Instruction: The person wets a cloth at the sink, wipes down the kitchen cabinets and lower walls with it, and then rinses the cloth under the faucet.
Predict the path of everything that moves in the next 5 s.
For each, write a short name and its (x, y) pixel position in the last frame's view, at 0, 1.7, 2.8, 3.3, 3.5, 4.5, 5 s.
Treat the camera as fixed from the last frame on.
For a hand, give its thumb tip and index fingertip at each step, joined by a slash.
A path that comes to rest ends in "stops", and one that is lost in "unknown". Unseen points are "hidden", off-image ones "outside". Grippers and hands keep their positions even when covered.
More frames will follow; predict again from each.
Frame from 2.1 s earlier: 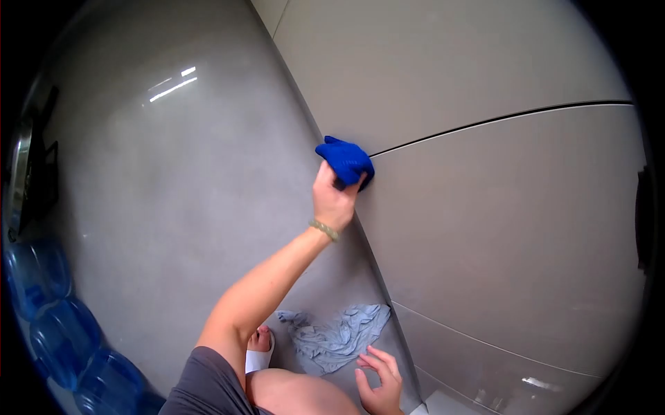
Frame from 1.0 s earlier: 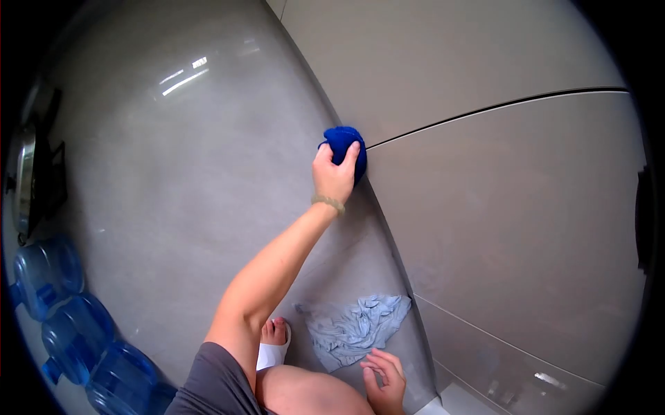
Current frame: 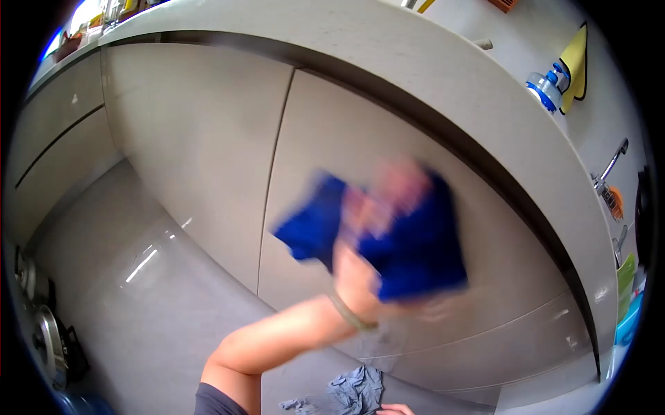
blue cleaning cloth: (390, 237) (377, 313) (389, 371) (565, 341) (521, 360) hidden hidden
left hand: (414, 243)/(437, 203) (388, 328)/(399, 304) (404, 368)/(408, 357) (561, 340)/(581, 315) (511, 370)/(530, 359) unknown
right hand: outside/(382, 414) outside outside outside outside unknown

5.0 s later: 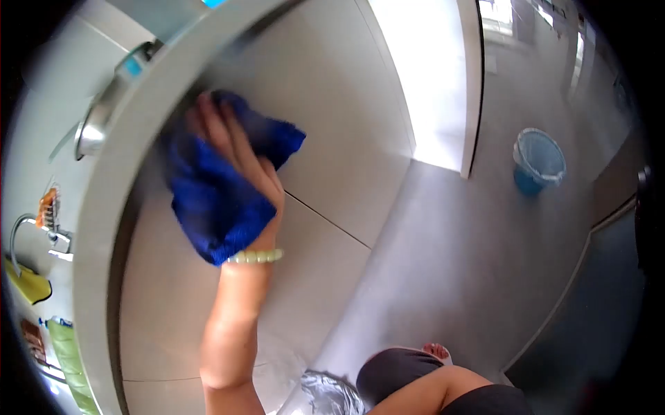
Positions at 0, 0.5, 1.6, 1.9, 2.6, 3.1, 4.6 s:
blue cleaning cloth: hidden (349, 285) (348, 252) (188, 269) (176, 326) (304, 370) (302, 377)

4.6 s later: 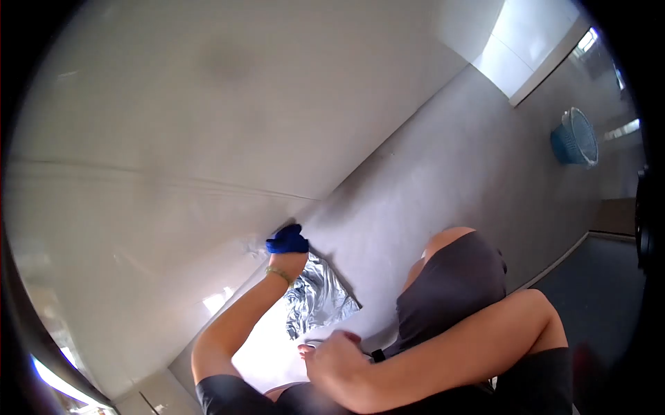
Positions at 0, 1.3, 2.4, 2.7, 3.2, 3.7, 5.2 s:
blue cleaning cloth: (288, 241) (206, 200) (269, 256) (322, 202) (303, 224) (283, 242) (169, 319)
left hand: (301, 255)/(303, 247) (312, 360)/(314, 356) (311, 356)/(311, 355) (305, 353)/(304, 351) (308, 351)/(308, 350) (309, 353)/(309, 352) (313, 361)/(320, 356)
right hand: (325, 369)/(333, 361) (230, 224)/(206, 213) (277, 255)/(268, 259) (338, 198)/(325, 202) (319, 215)/(307, 219) (295, 234)/(287, 238) (174, 314)/(163, 316)

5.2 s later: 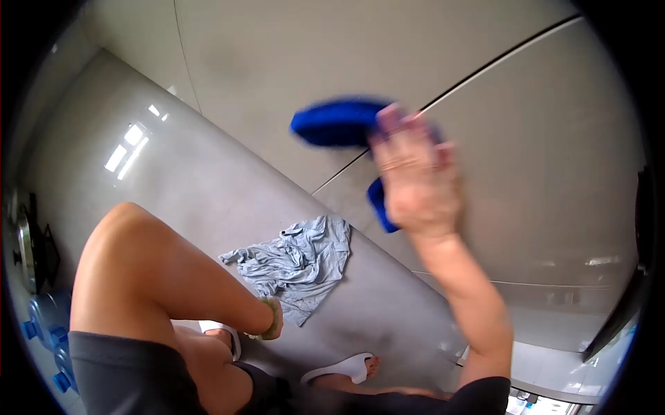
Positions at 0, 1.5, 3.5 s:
blue cleaning cloth: (364, 135) (604, 293) hidden
left hand: (253, 331)/(257, 331) (385, 318)/(386, 316) unknown
right hand: (391, 164)/(379, 128) (597, 296)/(614, 288) unknown

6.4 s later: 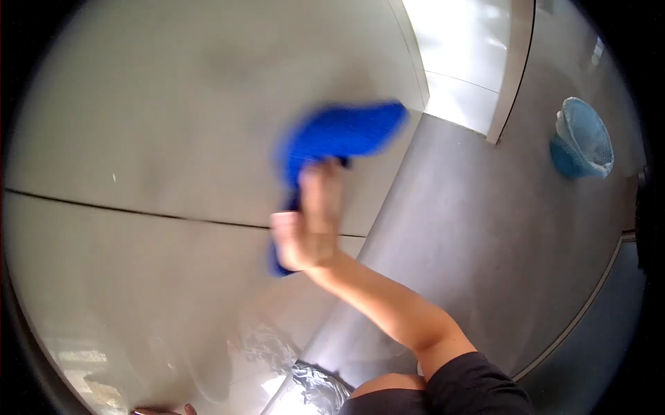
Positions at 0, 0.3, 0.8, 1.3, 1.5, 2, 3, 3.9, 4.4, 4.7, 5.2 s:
blue cleaning cloth: hidden (332, 204) hidden (52, 354) (26, 206) (135, 393) (261, 377) outside outside outside (91, 392)

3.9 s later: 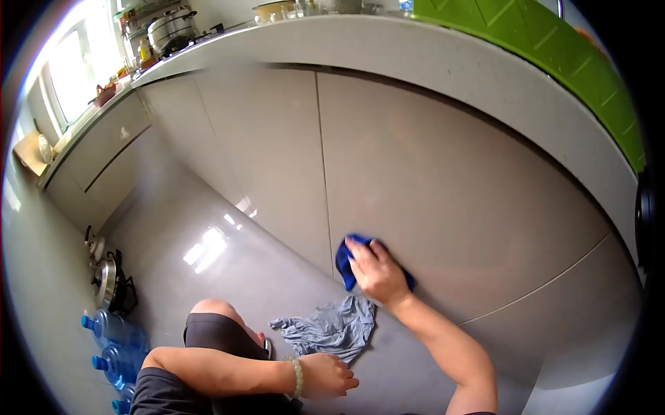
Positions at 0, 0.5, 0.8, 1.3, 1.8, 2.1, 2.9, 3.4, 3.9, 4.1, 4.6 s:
blue cleaning cloth: (362, 262) (366, 127) (544, 233) (619, 320) (559, 257) (555, 271) (563, 262) (590, 273) (443, 315) (456, 327) (468, 328)
left hand: (344, 394)/(347, 384) (342, 385)/(349, 374) (343, 383)/(352, 374) (356, 387)/(362, 377) (356, 384)/(362, 375) (355, 387)/(363, 378) (350, 400)/(362, 390) (349, 393)/(364, 384) (358, 395)/(369, 386) (358, 403)/(371, 394) (362, 398)/(371, 389)
right hand: (358, 266)/(358, 255) (358, 130)/(357, 101) (543, 235)/(551, 209) (616, 303)/(630, 294) (552, 265)/(554, 246) (556, 277)/(562, 259) (570, 275)/(573, 252) (595, 271)/(617, 252) (435, 317)/(434, 301) (451, 332)/(446, 321) (467, 335)/(471, 325)

